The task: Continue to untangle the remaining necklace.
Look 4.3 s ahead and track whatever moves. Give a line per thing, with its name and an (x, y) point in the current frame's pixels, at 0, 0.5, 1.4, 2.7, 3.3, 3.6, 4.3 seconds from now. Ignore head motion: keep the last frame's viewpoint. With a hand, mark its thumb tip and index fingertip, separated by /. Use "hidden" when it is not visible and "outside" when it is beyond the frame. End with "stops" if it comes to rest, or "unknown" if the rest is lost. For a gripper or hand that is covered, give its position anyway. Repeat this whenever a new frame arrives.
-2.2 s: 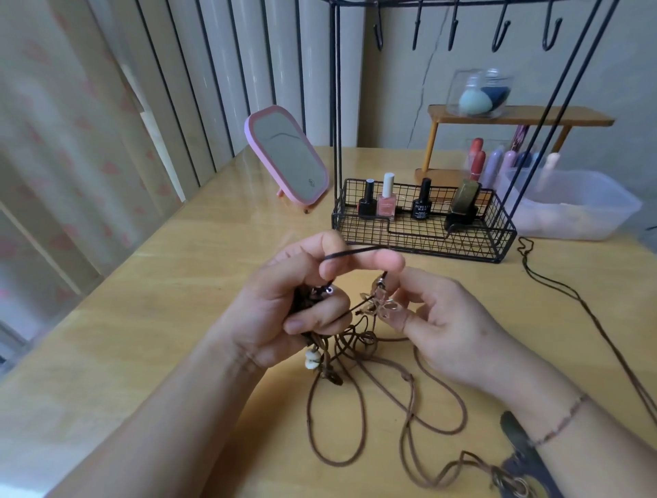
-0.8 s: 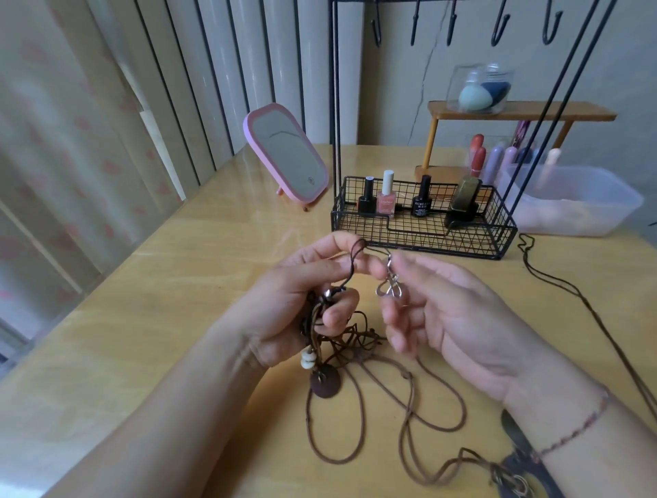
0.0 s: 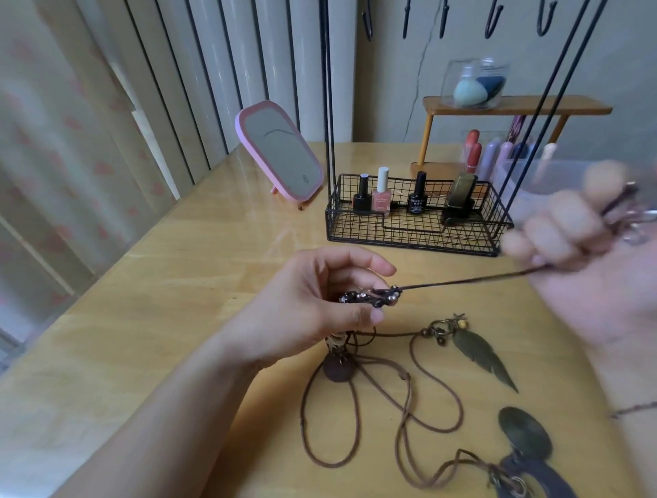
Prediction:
tangled bunch of cord necklaces: (354, 313) (347, 283) (361, 315) (357, 327) (360, 333) (365, 327) (373, 336)
left hand: (384, 319)/(391, 274) (364, 274)/(368, 234) (385, 269)/(400, 273) (390, 285)/(389, 276) (393, 296)/(392, 275) (392, 292)/(388, 274) (378, 278)/(398, 274)
right hand: (605, 160)/(591, 215) (390, 324)/(440, 344) (399, 268)/(397, 263) (405, 273)/(402, 287) (401, 288)/(399, 295) (415, 281)/(405, 291) (421, 277)/(411, 290)

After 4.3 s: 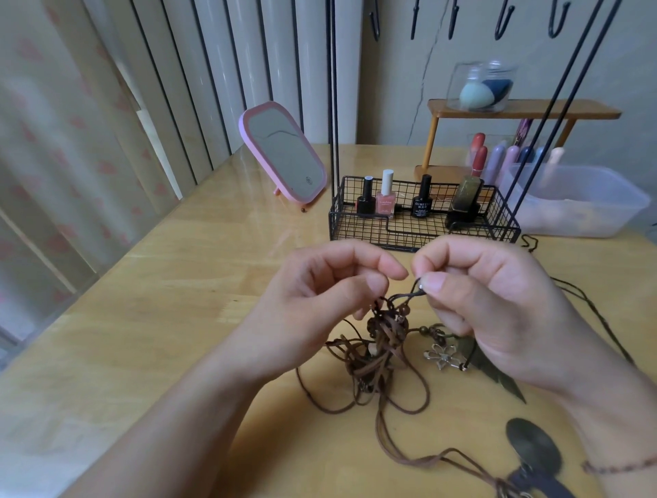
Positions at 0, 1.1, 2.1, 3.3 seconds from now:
tangled bunch of cord necklaces: (378, 344) (360, 342) (359, 337) (372, 342)
left hand: (384, 285)/(404, 280) (336, 283)/(339, 280) (303, 208)/(386, 281) (402, 320)/(389, 322)
right hand: (429, 284)/(418, 297) (410, 303)/(414, 326) (406, 305)/(404, 326) (558, 176)/(547, 199)

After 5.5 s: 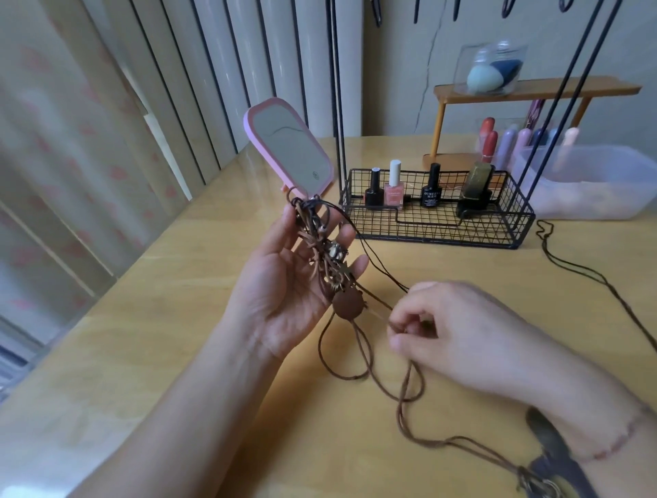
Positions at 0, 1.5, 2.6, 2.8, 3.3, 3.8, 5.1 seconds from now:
tangled bunch of cord necklaces: (326, 257) (356, 270) (391, 329) (386, 315) (378, 296) (373, 305) (375, 293)
left hand: (302, 208)/(338, 215) (317, 202)/(349, 233) (409, 294)/(419, 311) (405, 287)/(410, 292) (375, 252)/(403, 259) (396, 295)/(405, 264) (403, 322)/(408, 292)
right hand: (382, 333)/(391, 336) (388, 270)/(386, 276) (470, 201)/(451, 217) (501, 182)/(468, 195) (404, 271)/(410, 281) (459, 206)/(458, 257) (396, 286)/(395, 283)

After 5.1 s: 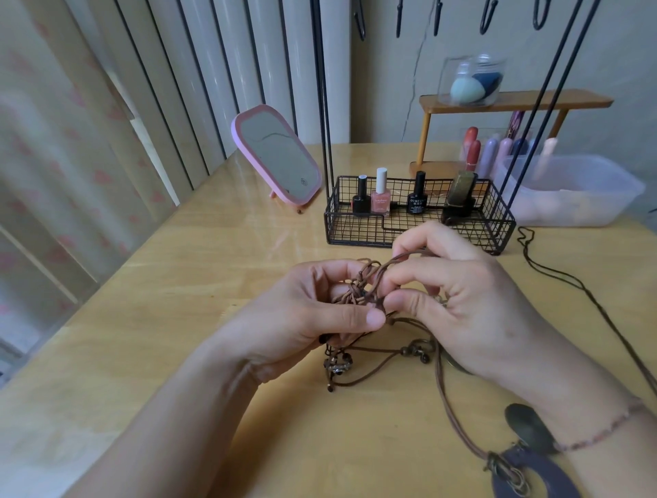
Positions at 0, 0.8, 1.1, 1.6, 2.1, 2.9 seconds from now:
tangled bunch of cord necklaces: (359, 300) (365, 305) (361, 303) (349, 299) (348, 321) (357, 317)
left hand: (387, 329)/(391, 299) (376, 283)/(368, 279) (365, 262)/(379, 264) (332, 232)/(341, 253) (345, 241)/(381, 212) (370, 279)/(369, 253)
right hand: (380, 293)/(380, 290) (408, 257)/(392, 250) (416, 252)/(402, 256) (379, 286)/(399, 317) (364, 272)/(348, 274) (490, 215)/(469, 127)

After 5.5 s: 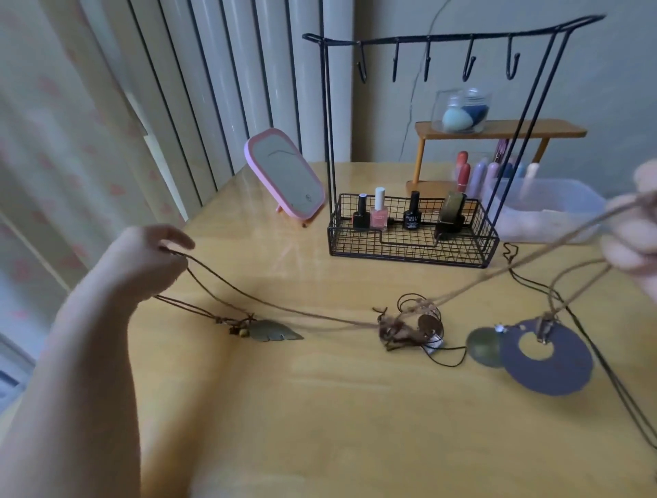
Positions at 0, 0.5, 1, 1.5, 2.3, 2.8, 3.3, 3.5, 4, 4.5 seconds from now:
tangled bunch of cord necklaces: hidden hidden (374, 349) (360, 359) (380, 322) (394, 334) (385, 346) (387, 354) (389, 339) (384, 336)

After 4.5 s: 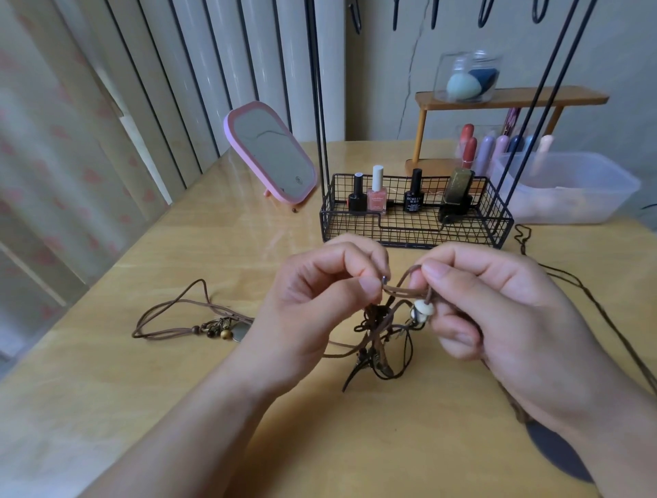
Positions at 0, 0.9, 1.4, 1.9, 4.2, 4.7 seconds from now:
tangled bunch of cord necklaces: (384, 329) (342, 300) (336, 296) (321, 322) hidden (398, 362)
brown cord necklace with blue disc pendant: (558, 450) (558, 450) (567, 435) (567, 443) hidden hidden
left hand: (376, 286)/(377, 304) (310, 230)/(303, 241) (250, 204)/(255, 206) (283, 211)/(299, 218) unknown
right hand: (429, 272)/(411, 307) (417, 276)/(415, 308) (428, 332)/(438, 353) (428, 318)/(400, 325) unknown

